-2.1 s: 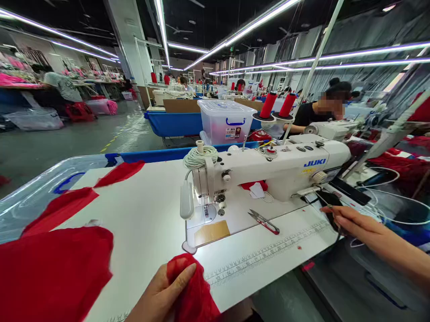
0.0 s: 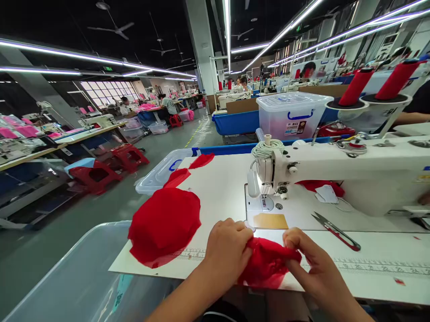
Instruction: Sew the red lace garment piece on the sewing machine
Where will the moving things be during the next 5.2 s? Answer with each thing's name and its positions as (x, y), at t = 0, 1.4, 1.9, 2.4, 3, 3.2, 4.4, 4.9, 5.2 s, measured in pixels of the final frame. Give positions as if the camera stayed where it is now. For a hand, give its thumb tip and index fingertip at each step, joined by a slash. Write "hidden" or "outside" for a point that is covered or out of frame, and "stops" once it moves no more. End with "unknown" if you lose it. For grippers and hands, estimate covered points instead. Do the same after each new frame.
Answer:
red lace garment piece: (267, 263) hidden (274, 244) (273, 239) (273, 233) (273, 233) (276, 232) (277, 236) (277, 236)
left hand: (241, 243)/(248, 247) (275, 306)/(264, 311) (259, 209)/(262, 211) (258, 207)/(264, 202) (270, 226)/(265, 208) stops

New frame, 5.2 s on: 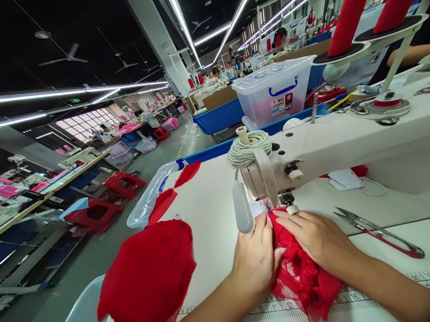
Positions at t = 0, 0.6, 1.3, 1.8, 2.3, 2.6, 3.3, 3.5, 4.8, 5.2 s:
red lace garment piece: (298, 265) (299, 265) (298, 255) (298, 254) (295, 251) (294, 248) (288, 246) (291, 246) (290, 232) (296, 222)
left hand: (281, 246)/(272, 223) (282, 248)/(271, 223) (291, 268)/(278, 230) (299, 290)/(278, 229) (298, 283)/(276, 226) (295, 272)/(275, 222) (247, 246)/(239, 229) (256, 252)/(266, 236) (283, 247)/(275, 241) (283, 240)/(266, 239)
right hand: (289, 230)/(281, 231) (288, 229)/(280, 227) (297, 229)/(281, 231) (294, 227)/(285, 232) (291, 224)/(284, 230) (299, 223)/(283, 226) (304, 227)/(280, 227) (305, 226)/(280, 227) (301, 228)/(293, 231) (305, 214)/(299, 213)

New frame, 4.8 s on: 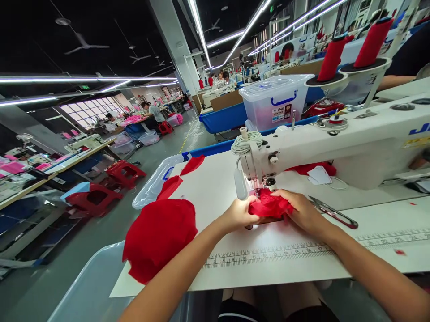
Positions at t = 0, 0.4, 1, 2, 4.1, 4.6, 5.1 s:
red lace garment piece: (270, 206) (274, 197) (278, 195) (274, 213) (270, 213) stops
right hand: (278, 202)/(272, 205) (280, 191)/(277, 192) (282, 190)/(282, 193) (291, 210)/(269, 207) unknown

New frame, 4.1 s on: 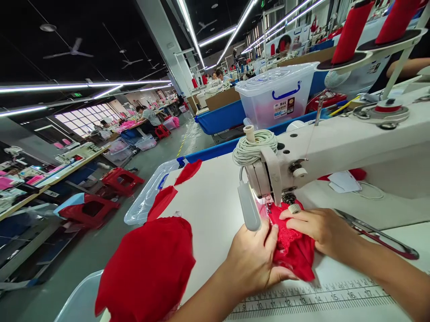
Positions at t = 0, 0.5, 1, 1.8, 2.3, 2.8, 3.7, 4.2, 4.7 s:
red lace garment piece: (292, 241) (291, 243) (289, 239) (289, 240) (290, 238) (288, 237) (288, 235) stops
left hand: (308, 287)/(280, 225) (307, 286)/(278, 230) (302, 275)/(275, 225) (302, 280)/(276, 233) (305, 284)/(278, 234) (304, 285)/(276, 229) (306, 286)/(276, 230) (302, 279)/(275, 227) (273, 249)/(275, 229)

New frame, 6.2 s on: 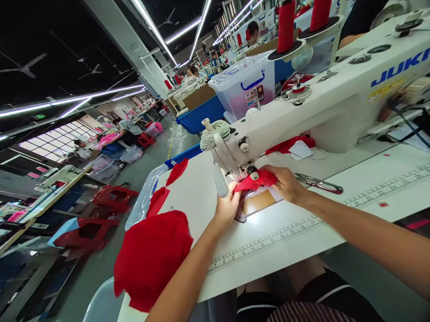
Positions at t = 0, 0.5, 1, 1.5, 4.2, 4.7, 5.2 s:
red lace garment piece: (255, 182) (256, 183) (258, 190) (260, 202) stops
left hand: (240, 188)/(243, 194) (251, 193)/(243, 198) (242, 198)/(248, 200) (251, 207)/(253, 203) (266, 221)/(250, 194) (266, 224)/(251, 197) (268, 224)/(252, 195)
right hand: (264, 179)/(260, 180) (265, 177)/(263, 181) (265, 184)/(259, 187) (271, 191)/(263, 202) (274, 196)/(257, 197) unknown

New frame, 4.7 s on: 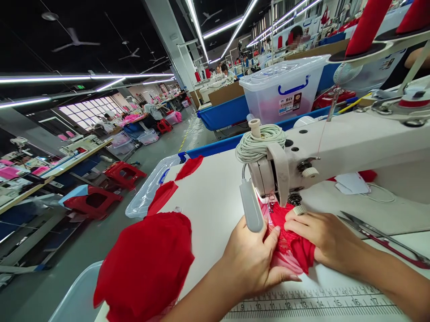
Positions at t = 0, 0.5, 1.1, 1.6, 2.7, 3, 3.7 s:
red lace garment piece: (289, 238) (289, 238) (289, 234) (292, 234) (290, 215) (292, 215) (291, 237)
left hand: (310, 286)/(281, 229) (311, 285)/(283, 226) (308, 279)/(280, 225) (286, 249)/(281, 237) (284, 231)/(273, 227) unknown

